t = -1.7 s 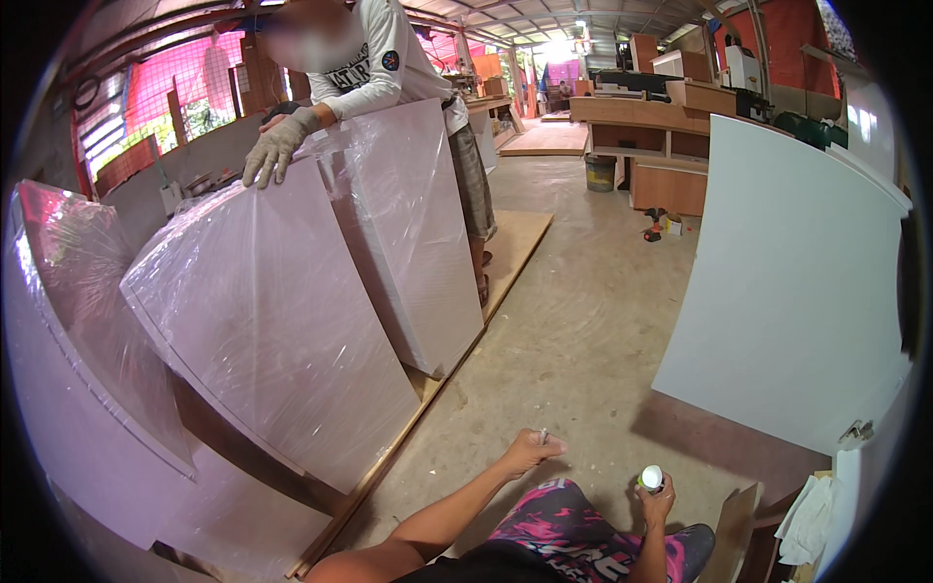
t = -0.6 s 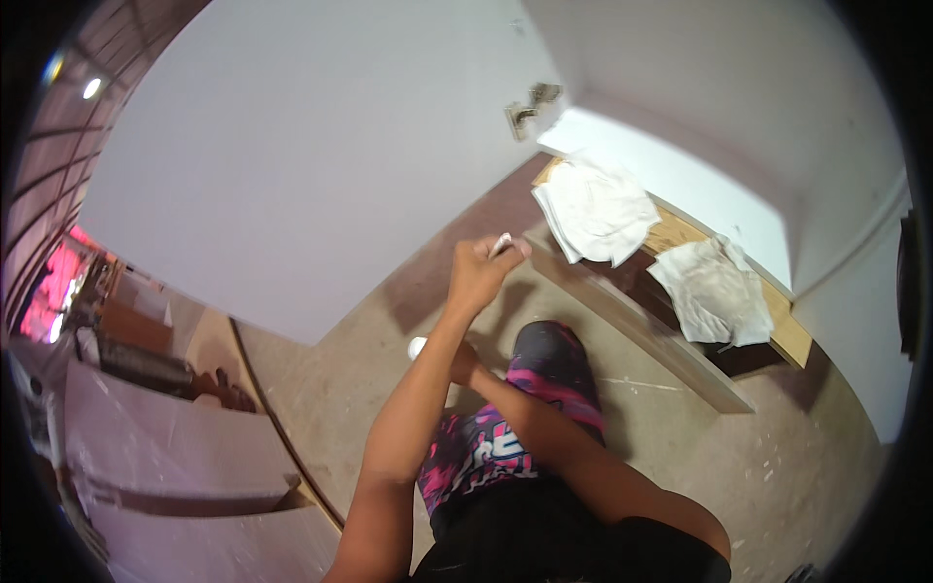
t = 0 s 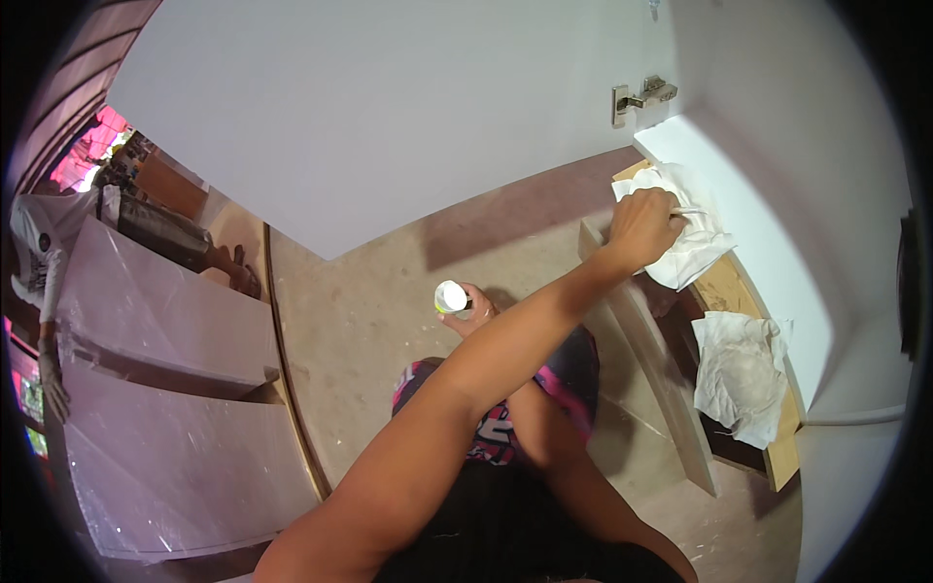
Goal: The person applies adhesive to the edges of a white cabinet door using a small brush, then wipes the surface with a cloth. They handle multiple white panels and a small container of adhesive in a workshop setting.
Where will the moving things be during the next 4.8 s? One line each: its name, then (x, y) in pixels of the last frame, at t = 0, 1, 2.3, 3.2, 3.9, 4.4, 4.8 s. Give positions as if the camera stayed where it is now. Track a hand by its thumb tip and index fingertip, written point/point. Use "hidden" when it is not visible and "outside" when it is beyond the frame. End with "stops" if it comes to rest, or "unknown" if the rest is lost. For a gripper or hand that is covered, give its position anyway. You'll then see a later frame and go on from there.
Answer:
small wooden-handled brush: (685, 211) (347, 349) (378, 352) (373, 354) (374, 342) (374, 341) (253, 284)
small adhesive cup with green base: (450, 299) (414, 330) (400, 351) (403, 337) (405, 331) (407, 332) (419, 324)
left hand: (676, 221)/(670, 212) (347, 361)/(350, 357) (381, 353)/(382, 346) (368, 354)/(370, 353) (362, 334)/(366, 344) (360, 336)/(365, 345) (246, 301)/(252, 306)
right hand: (440, 318)/(456, 286) (414, 349)/(415, 317) (404, 369)/(398, 337) (406, 353)/(405, 323) (407, 348)/(407, 317) (406, 350)/(406, 319) (417, 344)/(421, 313)

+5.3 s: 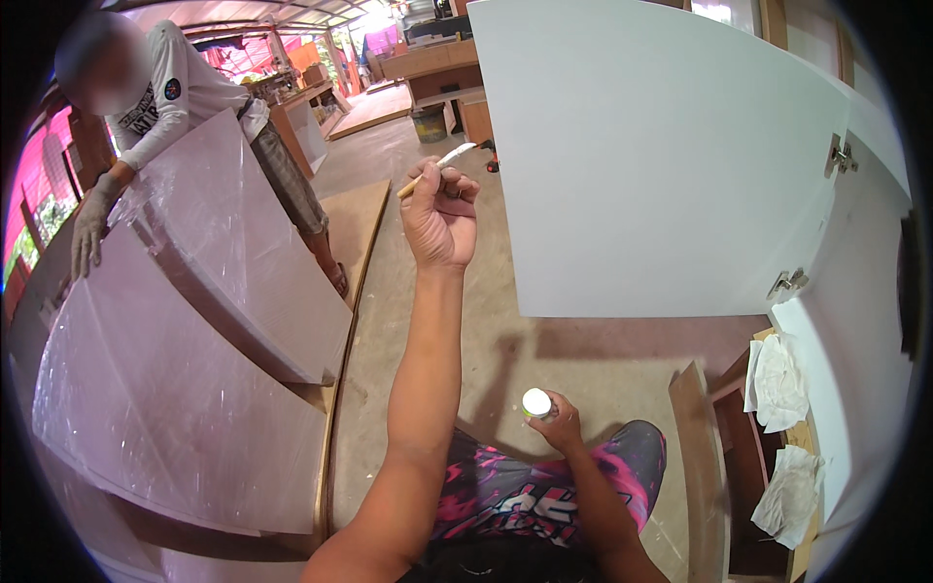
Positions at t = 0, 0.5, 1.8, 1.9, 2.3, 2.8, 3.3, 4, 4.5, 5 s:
small wooden-handled brush: (436, 168) (454, 189) (455, 189) (455, 188) (457, 188) (455, 188) (456, 190) (459, 194) (461, 194) (427, 210)
left hand: (426, 171)/(426, 167) (467, 178)/(451, 176) (472, 178)/(458, 174) (473, 178)/(459, 174) (475, 179)/(461, 177) (471, 177)/(459, 174) (471, 178)/(459, 180) (477, 186)/(462, 186) (477, 185)/(464, 185) (429, 194)/(425, 200)

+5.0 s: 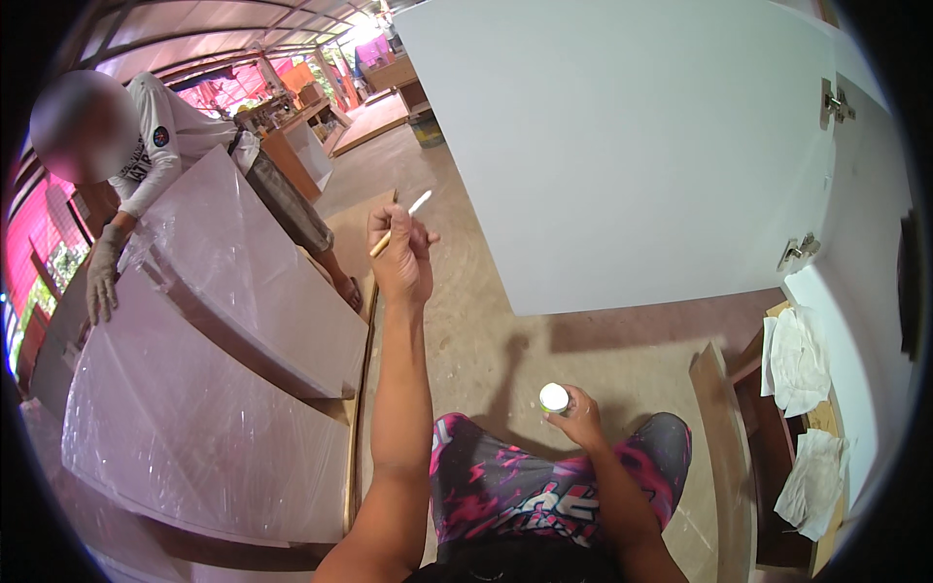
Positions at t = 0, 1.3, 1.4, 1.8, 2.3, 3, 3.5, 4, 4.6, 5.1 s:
small wooden-handled brush: (401, 223) (386, 39) (395, 45) (384, 28) (391, 52) (433, 156) (444, 194) (461, 241) (475, 280) (486, 301)
left hand: (401, 208)/(398, 213) (390, 54)/(384, 36) (392, 64)/(386, 46) (386, 46)/(382, 35) (394, 71)/(393, 58) (425, 163)/(429, 152) (439, 197)/(440, 186) (455, 245)/(459, 236) (467, 280)/(471, 272) (478, 305)/(483, 298)

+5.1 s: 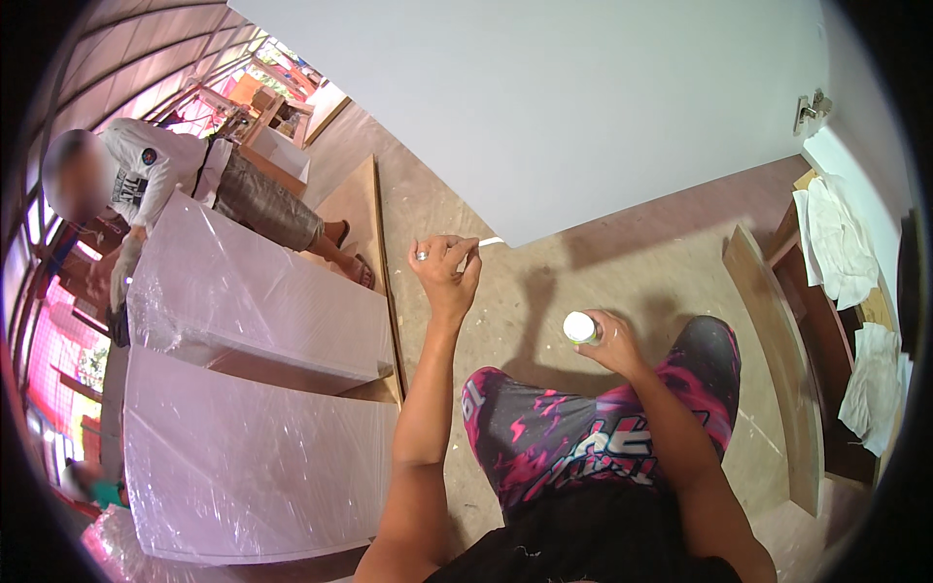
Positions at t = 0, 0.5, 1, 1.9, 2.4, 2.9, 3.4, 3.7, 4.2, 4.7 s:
small wooden-handled brush: (477, 243) (488, 257) (495, 254) (569, 326) (575, 337) (581, 334) stops
left hand: (470, 249)/(472, 241) (486, 260)/(485, 253) (495, 261)/(494, 254) (562, 334)/(568, 326) (319, 103)/(317, 105) (225, 9)/(238, 22) (240, 11)/(244, 26) (271, 36)/(280, 51) (366, 113)/(374, 130) (458, 205)/(460, 210)

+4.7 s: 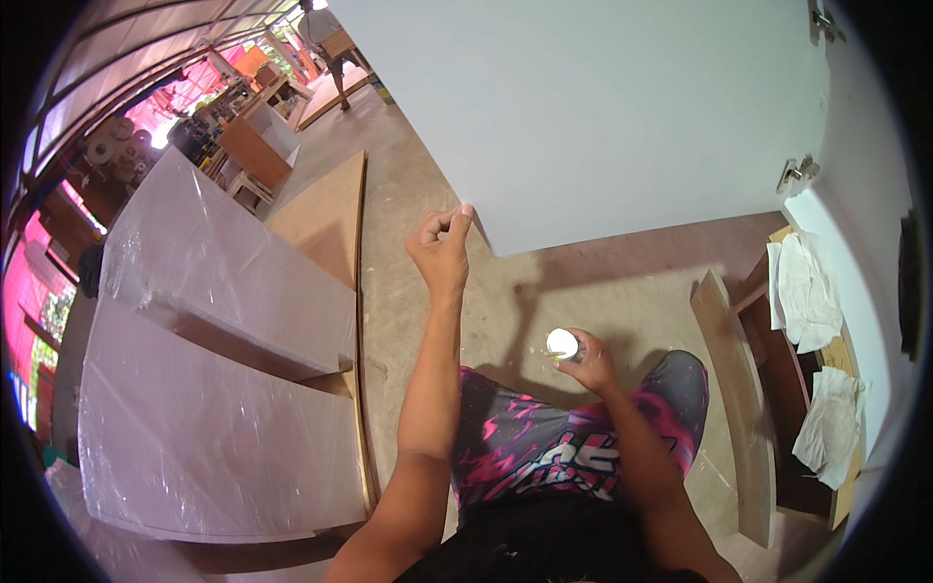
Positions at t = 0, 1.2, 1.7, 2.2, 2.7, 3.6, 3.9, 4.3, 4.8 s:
small wooden-handled brush: (554, 353) (744, 427) (752, 492) (758, 511) (765, 508) (613, 336) (539, 281) (375, 249) (112, 195)
small adhesive cup with green base: (563, 345) (751, 423) (757, 491) (767, 511) (772, 506) (611, 327) (532, 278) (389, 251) (137, 204)
clean white cloth: (805, 293) (806, 300) (804, 291) (841, 412) (843, 440) (561, 418) (593, 444) (600, 408) (325, 504)
stained off-white cloth: (830, 426) (830, 426) (830, 426) (830, 426) (836, 466) hidden hidden hidden (338, 476)
left hand: (465, 211)/(465, 216) (794, 286)/(792, 269) (809, 279)/(795, 273) (834, 427)/(848, 398) (826, 434)/(836, 402) (568, 415)/(570, 411) (588, 429)/(589, 422) (594, 406)/(574, 393) (321, 524)/(329, 502)
right hand: (556, 363)/(566, 333) (726, 435)/(761, 412) (735, 496)/(765, 483) (749, 512)/(774, 504) (754, 509)/(780, 499) (619, 357)/(610, 312) (542, 307)/(520, 268) (409, 276)/(384, 240) (134, 229)/(156, 196)

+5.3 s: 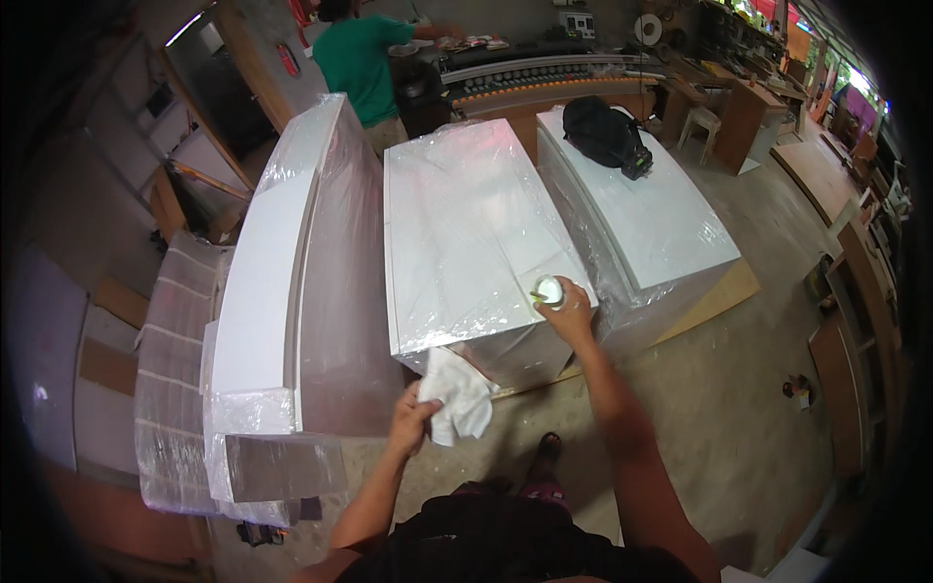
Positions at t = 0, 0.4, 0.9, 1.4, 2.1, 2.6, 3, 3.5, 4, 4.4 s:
small wooden-handled brush: (539, 297) (522, 279) (525, 279) (525, 279) (525, 279) (525, 279) (525, 279) hidden hidden hidden
small adhesive cup with green base: (548, 291) (532, 279) (537, 280) (537, 280) (537, 280) (537, 280) (537, 280) hidden hidden hidden
clean white cloth: (456, 395) (394, 265) hidden hidden hidden hidden hidden hidden hidden hidden
stained off-white cloth: (464, 401) (408, 266) (451, 280) (459, 290) (459, 302) (452, 306) (452, 306) hidden hidden hidden
left hand: (439, 401)/(439, 382) (404, 298)/(392, 279) (458, 310)/(453, 301) (445, 287)/(443, 287) (458, 311)/(456, 302) (535, 351)/(530, 336) (600, 423)/(621, 399) (566, 397)/(565, 389) (681, 461)/(669, 453) (687, 566)/(663, 558)
right hand: (538, 306)/(557, 280) (525, 301)/(550, 263) (522, 355)/(526, 338) (464, 332)/(471, 308) (484, 333)/(486, 326) (524, 397)/(526, 396) (613, 420)/(582, 397) (526, 550)/(525, 550) (576, 533)/(561, 526) (589, 566)/(582, 556)

